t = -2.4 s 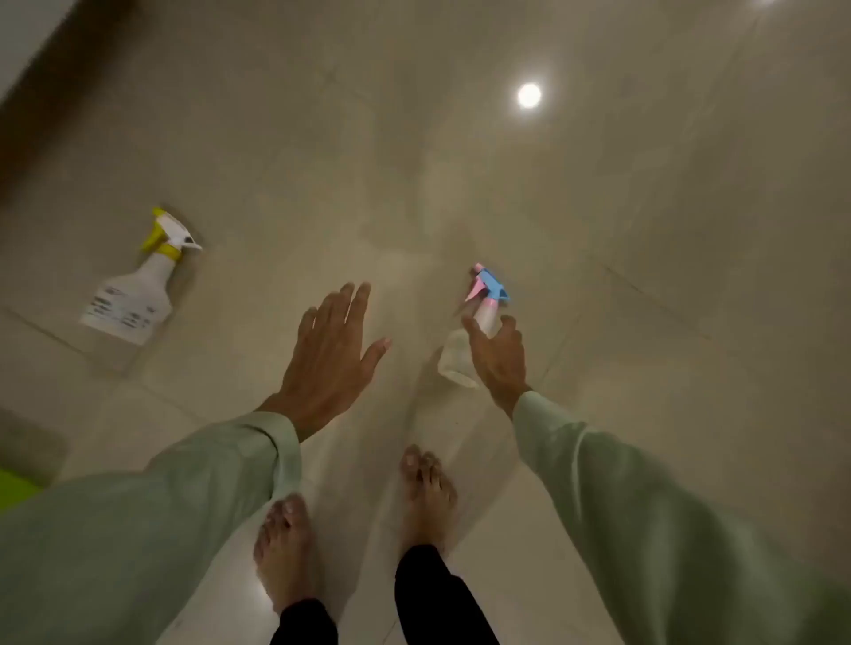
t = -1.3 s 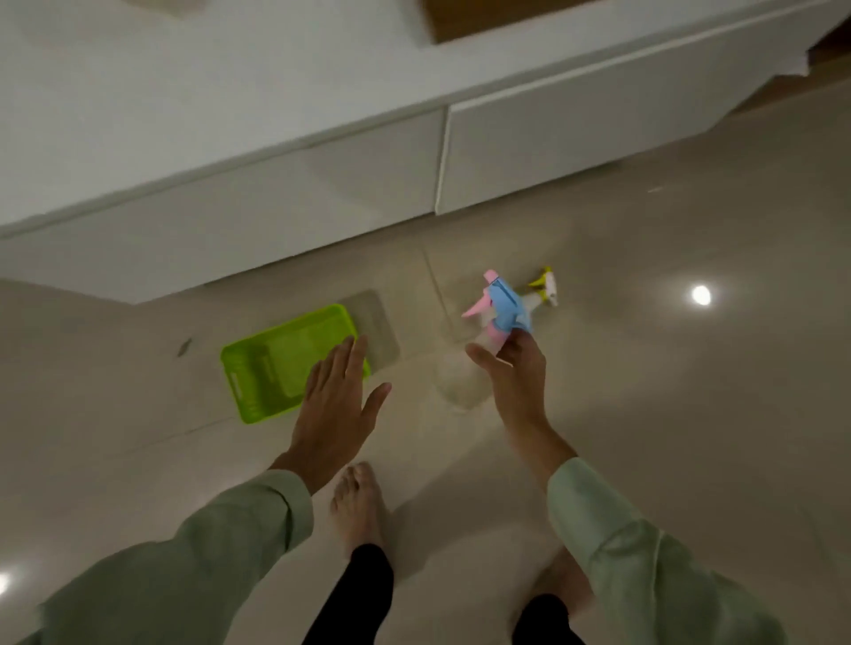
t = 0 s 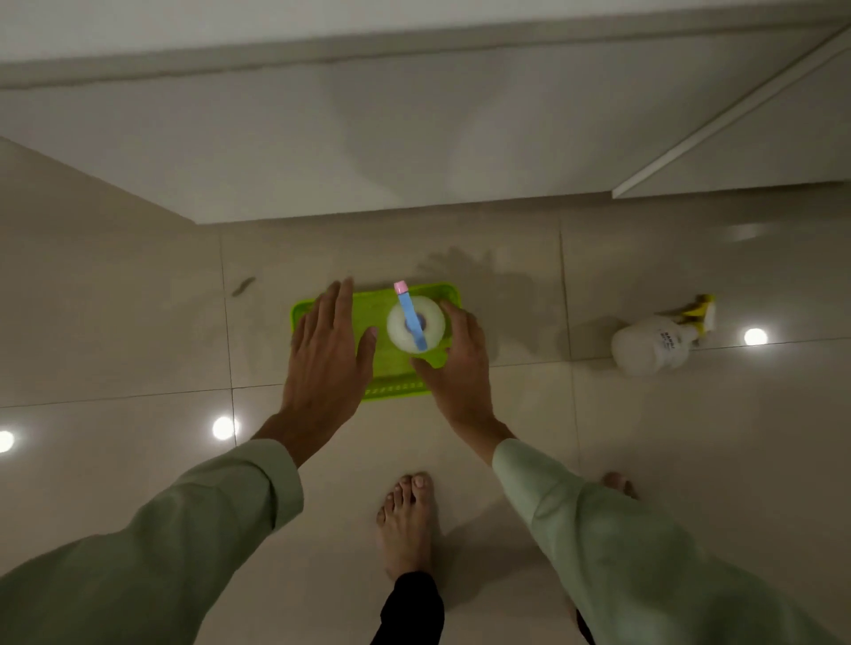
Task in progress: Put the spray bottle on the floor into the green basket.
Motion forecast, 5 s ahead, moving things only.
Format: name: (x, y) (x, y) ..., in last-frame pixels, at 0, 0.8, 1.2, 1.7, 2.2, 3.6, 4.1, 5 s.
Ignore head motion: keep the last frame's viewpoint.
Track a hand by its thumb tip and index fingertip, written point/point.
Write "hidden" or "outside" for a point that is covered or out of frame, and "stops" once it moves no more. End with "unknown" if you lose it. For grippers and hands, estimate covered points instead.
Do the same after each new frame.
spray bottle with yellow and white trigger: (661, 342) (657, 343) (677, 336) (520, 291) (333, 328) stops
left hand: (371, 326)/(344, 281) (661, 331)/(639, 292) (650, 319)/(625, 277) (422, 276)/(394, 216) (238, 324)/(226, 281) unknown
right hand: (413, 358)/(437, 309) (694, 326)/(694, 331) (692, 313)/(697, 308) (547, 274)/(566, 239) (319, 340)/(327, 321) unknown

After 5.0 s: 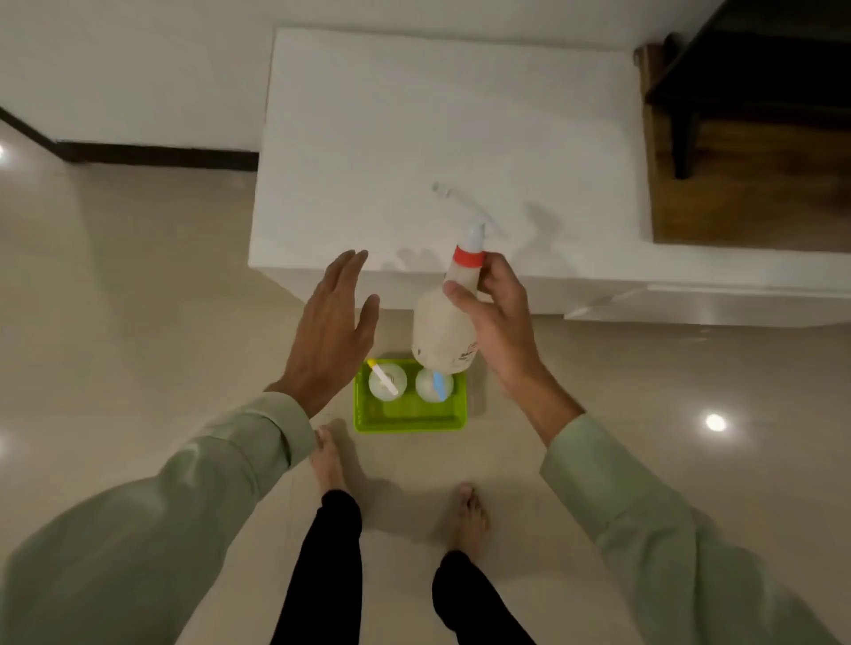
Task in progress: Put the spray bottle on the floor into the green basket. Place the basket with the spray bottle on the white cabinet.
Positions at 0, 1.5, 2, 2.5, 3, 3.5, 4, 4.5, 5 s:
spray bottle with blue and pink trigger: (435, 384) (435, 384) (434, 378) (435, 379) (434, 381) (434, 381) (434, 381) (438, 381) (489, 362)
spray bottle with yellow and white trigger: (387, 380) (387, 380) (385, 377) (384, 378) (381, 383) (381, 383) (381, 383) (381, 383) (393, 363)
spray bottle with red collar: (451, 309) (409, 408) (409, 408) (409, 408) (407, 404) (408, 405) (410, 406) (411, 408) (439, 408)
green plastic basket: (411, 396) (411, 396) (411, 396) (411, 396) (411, 396) (411, 396) (411, 396) (410, 395) (438, 388)
left hand: (371, 296)/(362, 251) (377, 389)/(363, 371) (383, 376)/(373, 371) (388, 378)/(374, 368) (377, 381)/(366, 372) (371, 385)/(363, 375) (360, 403)/(339, 383) (351, 408)/(355, 397) (346, 404)/(356, 384)
right hand: (448, 285)/(458, 267) (423, 403)/(447, 385) (439, 377)/(446, 379) (428, 379)/(451, 373) (407, 401)/(414, 405) (393, 405)/(418, 399) (452, 407)/(474, 395) (468, 416)/(462, 399) (530, 419)/(514, 389)

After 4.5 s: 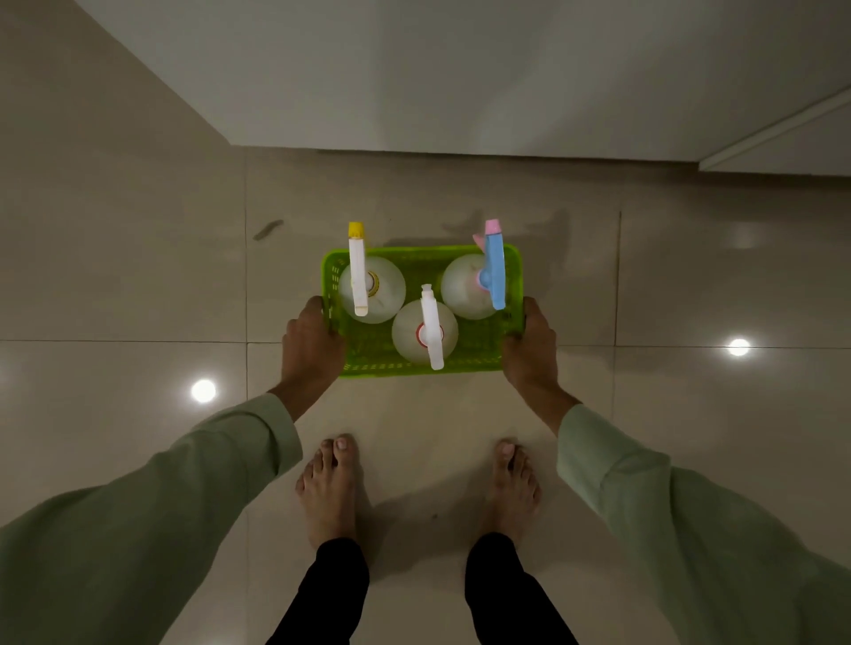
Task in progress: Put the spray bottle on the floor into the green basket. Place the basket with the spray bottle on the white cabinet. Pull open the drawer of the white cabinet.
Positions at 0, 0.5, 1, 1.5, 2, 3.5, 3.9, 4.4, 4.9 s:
spray bottle with blue and pink trigger: (475, 283) (727, 155) hidden hidden outside stops
spray bottle with yellow and white trigger: (371, 286) (387, 140) hidden hidden outside stops
spray bottle with red collar: (425, 331) (531, 320) hidden outside hidden hidden hidden hidden hidden
green plastic basket: (424, 310) (541, 258) hidden outside outside stops
white cabinet drawer: (461, 77) (461, 77) (461, 77) (461, 77) (461, 77) (540, 52) (562, 44) (563, 156) (544, 200)
left hand: (323, 333)/(329, 314) (244, 310)/(278, 253) unknown
right hand: (522, 344)/(510, 316) (783, 348)/(736, 266) unknown

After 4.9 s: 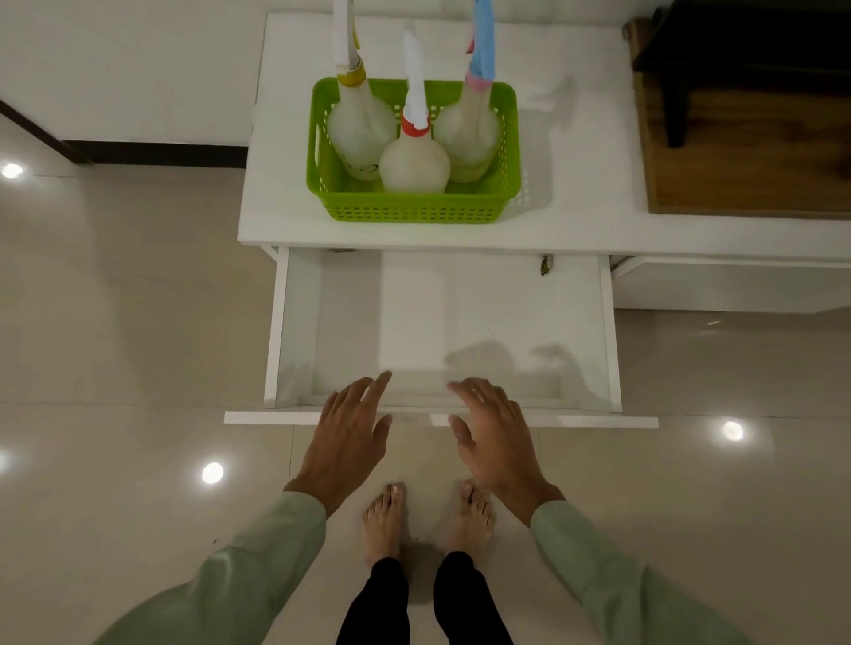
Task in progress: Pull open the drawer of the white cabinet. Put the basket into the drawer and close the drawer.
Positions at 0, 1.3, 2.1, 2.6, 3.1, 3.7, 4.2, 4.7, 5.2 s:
spray bottle with blue and pink trigger: (469, 121) (485, 139) (501, 315) (481, 317) (470, 328) (474, 328) (474, 328) (474, 328) hidden
spray bottle with yellow and white trigger: (360, 118) (363, 136) (392, 310) (397, 315) (396, 328) (402, 327) (402, 327) (402, 327) hidden
spray bottle with red collar: (415, 154) (424, 181) (445, 362) (441, 352) (435, 359) (439, 359) (439, 359) (439, 359) hidden
green plastic basket: (414, 150) (422, 167) (444, 342) (439, 338) (433, 347) (439, 345) (439, 345) (439, 345) hidden
white cabinet drawer: (441, 339) (441, 339) (441, 339) (441, 339) (441, 339) (441, 339) (440, 338) (441, 310) (440, 273)
left hand: (386, 411)/(383, 368) (309, 178)/(324, 162) (346, 348)/(350, 308) (361, 354)/(363, 317) (372, 353)/(365, 329) (367, 355)/(357, 323) (420, 430)/(420, 409) (421, 364)/(407, 316) (416, 275)/(413, 231)
right hand: (458, 414)/(449, 384) (531, 189)/(518, 168) (542, 363)/(531, 332) (518, 355)/(507, 331) (495, 351)/(493, 339) (512, 360)/(523, 331) (477, 429)/(479, 413) (484, 369)/(479, 314) (478, 279)/(477, 224)

